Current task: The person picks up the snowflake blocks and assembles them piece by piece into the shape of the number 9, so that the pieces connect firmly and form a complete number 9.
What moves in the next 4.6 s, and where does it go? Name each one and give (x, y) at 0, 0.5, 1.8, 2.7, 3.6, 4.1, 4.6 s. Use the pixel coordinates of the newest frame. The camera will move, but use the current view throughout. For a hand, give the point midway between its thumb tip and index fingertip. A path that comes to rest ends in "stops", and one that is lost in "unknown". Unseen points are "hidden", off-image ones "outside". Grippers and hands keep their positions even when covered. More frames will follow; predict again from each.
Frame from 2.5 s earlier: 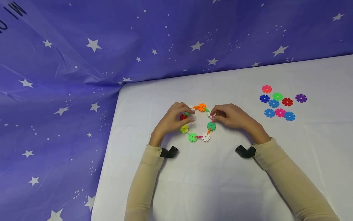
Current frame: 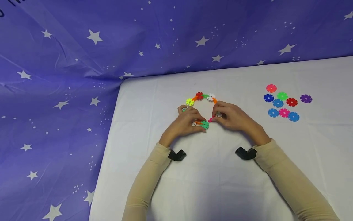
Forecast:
multicolored snowflake block ring: (202, 110) (202, 109) (201, 110) (203, 121) (205, 127) stops
left hand: (205, 127) (204, 126) (189, 111) (191, 116) (197, 112) (202, 114) (200, 113)
right hand: (213, 120) (210, 120) (212, 111) (217, 115) (235, 98) (272, 85) (274, 85)

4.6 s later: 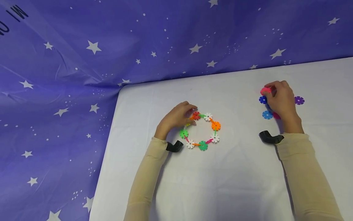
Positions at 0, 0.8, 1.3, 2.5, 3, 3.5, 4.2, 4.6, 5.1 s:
coral pink snowflake block: (266, 91) (217, 112) (215, 113) stops
dark blue snowflake block: (263, 99) (263, 99) (263, 99) (263, 99) (263, 99) (265, 99) (226, 110) (222, 112) (222, 112)
left hand: (196, 116) (208, 118) (210, 118) (210, 119) (210, 120) (206, 117) (213, 117) stops
right hand: (267, 88) (218, 111) (217, 113) (214, 114) (254, 94) (262, 98) (226, 109) stops

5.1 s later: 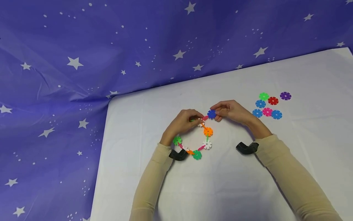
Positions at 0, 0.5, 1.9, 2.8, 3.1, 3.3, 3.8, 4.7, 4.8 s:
green snowflake block: (264, 96) (264, 96) (264, 96) (265, 95) (265, 95) (250, 96) (219, 111) (216, 113) (217, 113)
left hand: (203, 120) (203, 120) (203, 121) (202, 120) (196, 118) (203, 117) (211, 117) stops
right hand: (213, 110) (213, 112) (210, 114) (267, 94) (267, 93) (253, 95) (221, 109) (218, 112) (218, 112)

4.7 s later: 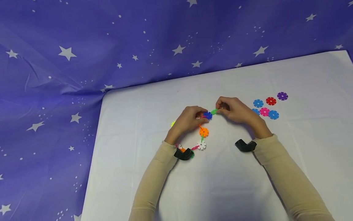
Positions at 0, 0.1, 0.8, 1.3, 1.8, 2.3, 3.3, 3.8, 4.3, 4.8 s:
light blue snowflake block: (258, 103) (258, 103) (258, 103) (258, 103) (259, 103) (252, 99) (221, 112) stops
left hand: (208, 116) (207, 116) (209, 117) (209, 118) (210, 115) (213, 114) (213, 115) (213, 116) (214, 115) (215, 112)
right hand: (217, 111) (216, 111) (215, 112) (235, 99) (263, 104) (255, 101) (222, 109) (220, 110) (238, 101) (272, 101)

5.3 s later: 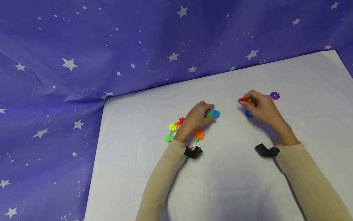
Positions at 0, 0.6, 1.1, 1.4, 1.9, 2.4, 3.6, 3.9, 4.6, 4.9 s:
red snowflake block: (243, 100) (223, 114) stops
hot pink snowflake block: (259, 112) (259, 112) (259, 112) (259, 112) (259, 112) (259, 112) (259, 111) (260, 111) (233, 115) (228, 118)
right hand: (243, 103) (222, 115) (223, 116) (224, 116) (225, 115) (222, 116) (261, 112) (261, 111) (236, 113) (230, 117)

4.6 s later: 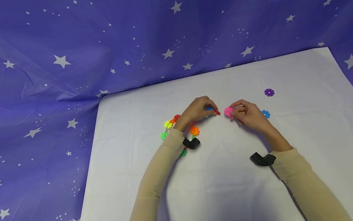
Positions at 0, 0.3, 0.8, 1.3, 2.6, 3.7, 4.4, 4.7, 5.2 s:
hot pink snowflake block: (228, 112) (223, 115) (222, 115) (221, 115) (222, 116) (220, 114) stops
light blue snowflake block: (246, 109) (246, 109) (246, 109) (246, 109) (231, 118) (226, 116) stops
right hand: (231, 110) (226, 114) (225, 113) (223, 114) (234, 118) (229, 118) (228, 118) (228, 118) (240, 112)

